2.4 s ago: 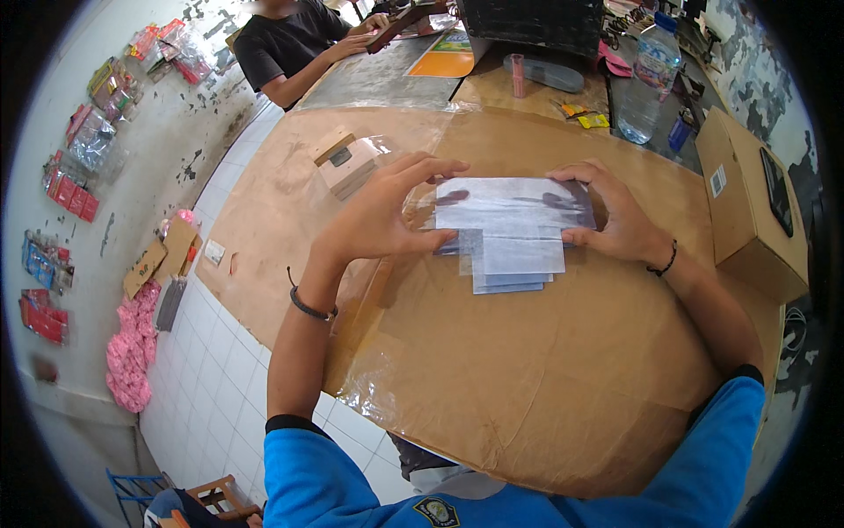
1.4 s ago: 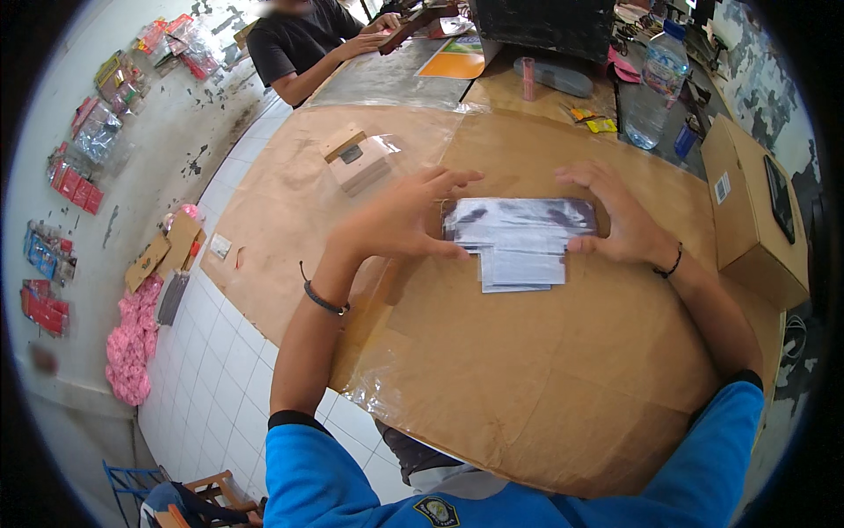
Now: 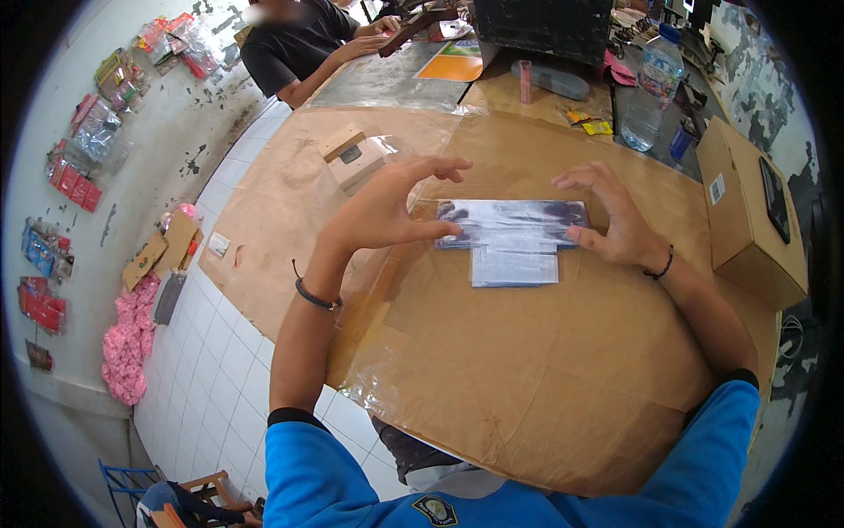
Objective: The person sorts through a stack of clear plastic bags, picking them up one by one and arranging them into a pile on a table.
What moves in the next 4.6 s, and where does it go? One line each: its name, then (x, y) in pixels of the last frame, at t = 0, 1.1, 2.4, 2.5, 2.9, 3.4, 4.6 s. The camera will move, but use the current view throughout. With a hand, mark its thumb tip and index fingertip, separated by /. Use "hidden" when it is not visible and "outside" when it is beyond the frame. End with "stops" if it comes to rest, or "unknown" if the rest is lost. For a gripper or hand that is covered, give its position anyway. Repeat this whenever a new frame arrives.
left hand: (453, 239)/(465, 163) (456, 241)/(468, 177) (459, 244)/(476, 179) (461, 245)/(478, 181) (463, 245)/(477, 178) (469, 257)/(486, 191) (465, 260)/(485, 188)
right hand: (568, 235)/(562, 185) (573, 239)/(565, 187) (569, 241)/(566, 190) (571, 241)/(567, 190) (582, 227)/(571, 191) (561, 268)/(548, 214) (561, 262)/(547, 215)

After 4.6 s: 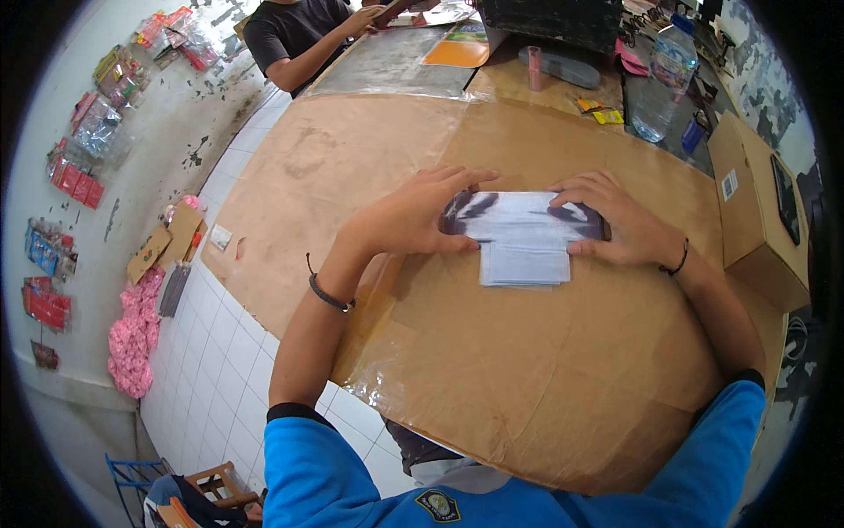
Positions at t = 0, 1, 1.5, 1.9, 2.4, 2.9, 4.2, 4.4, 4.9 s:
stack of clear plastic bags: (525, 231) (525, 231) (524, 234) (525, 214) (529, 220) (521, 234) (527, 240) (525, 235) (529, 219)
left hand: (473, 252)/(494, 177) (461, 238)/(474, 163) (472, 251)/(497, 185) (460, 224)/(479, 156) (466, 233)/(481, 166) (471, 253)/(495, 186) (476, 261)/(507, 188) (477, 253)/(503, 186) (474, 232)/(489, 166)
right hand: (572, 255)/(558, 206) (575, 239)/(568, 184) (575, 254)/(563, 206) (580, 232)/(580, 186) (584, 237)/(581, 185) (570, 259)/(557, 212) (573, 268)/(556, 211) (572, 258)/(562, 208) (575, 241)/(576, 189)

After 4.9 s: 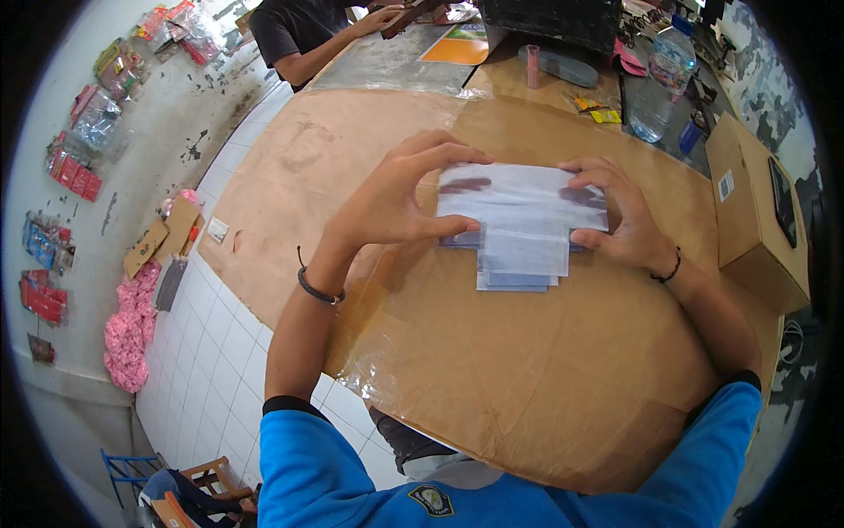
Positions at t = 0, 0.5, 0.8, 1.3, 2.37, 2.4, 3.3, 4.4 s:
stack of clear plastic bags: (524, 215) (521, 236) (522, 237) (517, 237) (517, 240) (522, 240) (522, 240) (516, 243)
left hand: (468, 228)/(485, 162) (463, 250)/(487, 168) (475, 254)/(500, 180) (461, 225)/(477, 154) (458, 256)/(481, 187) (459, 256)/(481, 190) (459, 257)/(478, 196) (456, 240)/(460, 191)
right hand: (570, 238)/(571, 186) (566, 260)/(560, 183) (575, 268)/(557, 213) (577, 237)/(572, 186) (703, 442)/(709, 422) (715, 465)/(722, 453) (720, 502)/(729, 494) (495, 210)/(495, 187)

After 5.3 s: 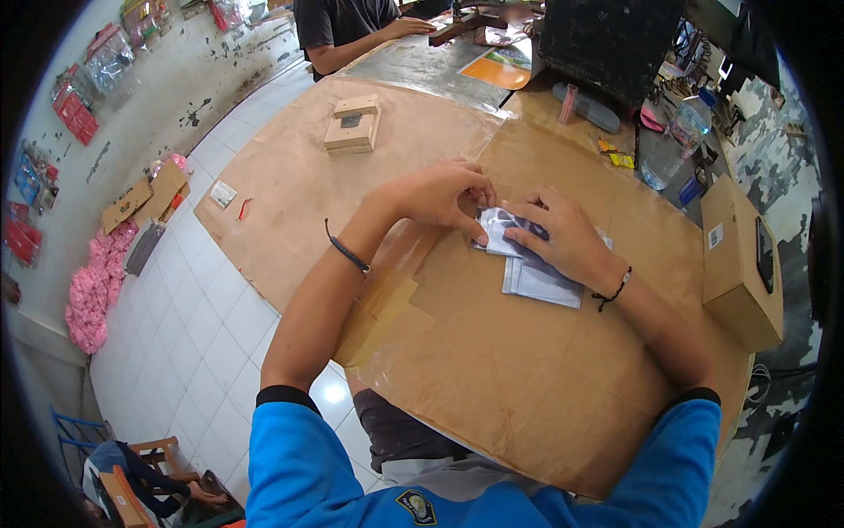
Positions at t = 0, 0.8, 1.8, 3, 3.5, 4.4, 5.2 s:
single clear plastic bag: hidden hidden (513, 208) (517, 195) (524, 189) (526, 191) (526, 205)
left hand: (480, 243)/(485, 206) (479, 241)/(483, 207) (505, 238)/(515, 209) (510, 223)/(518, 155) (506, 214)/(509, 165) (512, 210)/(494, 183) (522, 233)/(534, 174)
right hand: (511, 238)/(506, 212) (510, 237)/(510, 206) (516, 199)/(523, 179) (535, 187)/(534, 163) (538, 185)/(538, 160) (541, 185)/(542, 160) (530, 198)/(528, 162)

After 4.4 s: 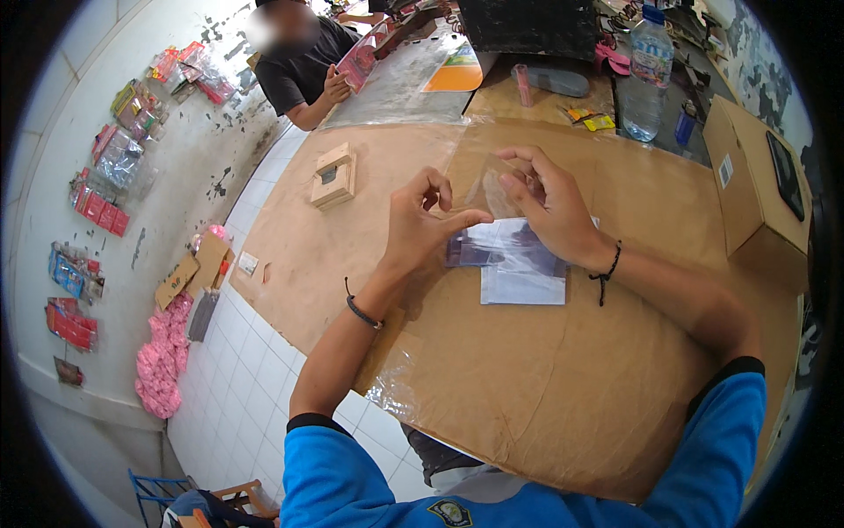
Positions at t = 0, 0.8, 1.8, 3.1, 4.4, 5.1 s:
single clear plastic bag: (492, 195) (495, 210) (500, 230) (502, 232) (510, 213) (484, 204)
left hand: (484, 218)/(459, 197) (500, 239)/(496, 175) (480, 204)/(502, 204) (479, 206)/(496, 206) (467, 202)/(464, 205) (454, 201)/(468, 199)
right hand: (502, 186)/(498, 159) (496, 202)/(480, 168) (502, 213)/(479, 197) (499, 231)/(478, 205) (550, 119)/(539, 129) (484, 208)/(482, 151)

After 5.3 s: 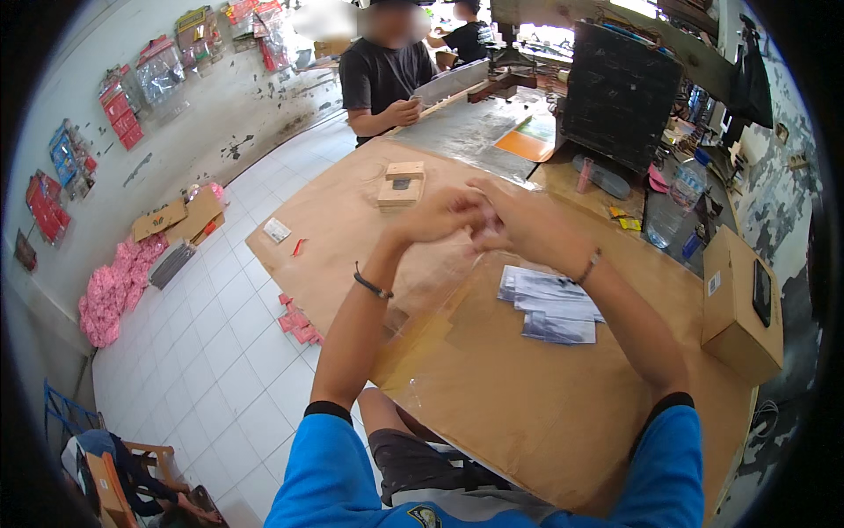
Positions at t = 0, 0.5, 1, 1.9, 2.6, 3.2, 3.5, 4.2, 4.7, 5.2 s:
stack of clear plastic bags: (554, 301) (554, 301) (554, 301) (554, 301) (554, 301) (554, 301) (554, 301) (583, 295) (582, 296) (579, 303)
single clear plastic bag: (491, 238) (405, 212) (400, 199) (402, 195) stops
left hand: (486, 210)/(485, 224) (369, 193)/(369, 200) (371, 186)/(366, 195) (372, 180)/(367, 190) (364, 178)/(369, 191) (347, 165)/(347, 171) (494, 220)/(489, 193) (527, 312)/(535, 266) (529, 316)/(528, 271) (533, 320)/(524, 278)
right hand: (466, 242)/(474, 190) (425, 188)/(439, 205) (433, 181)/(440, 199) (435, 178)/(440, 194) (435, 179)/(439, 195) (564, 44)/(549, 44) (588, 235)/(586, 221) (572, 305)/(573, 272) (578, 297)/(584, 281) (585, 283)/(584, 272)

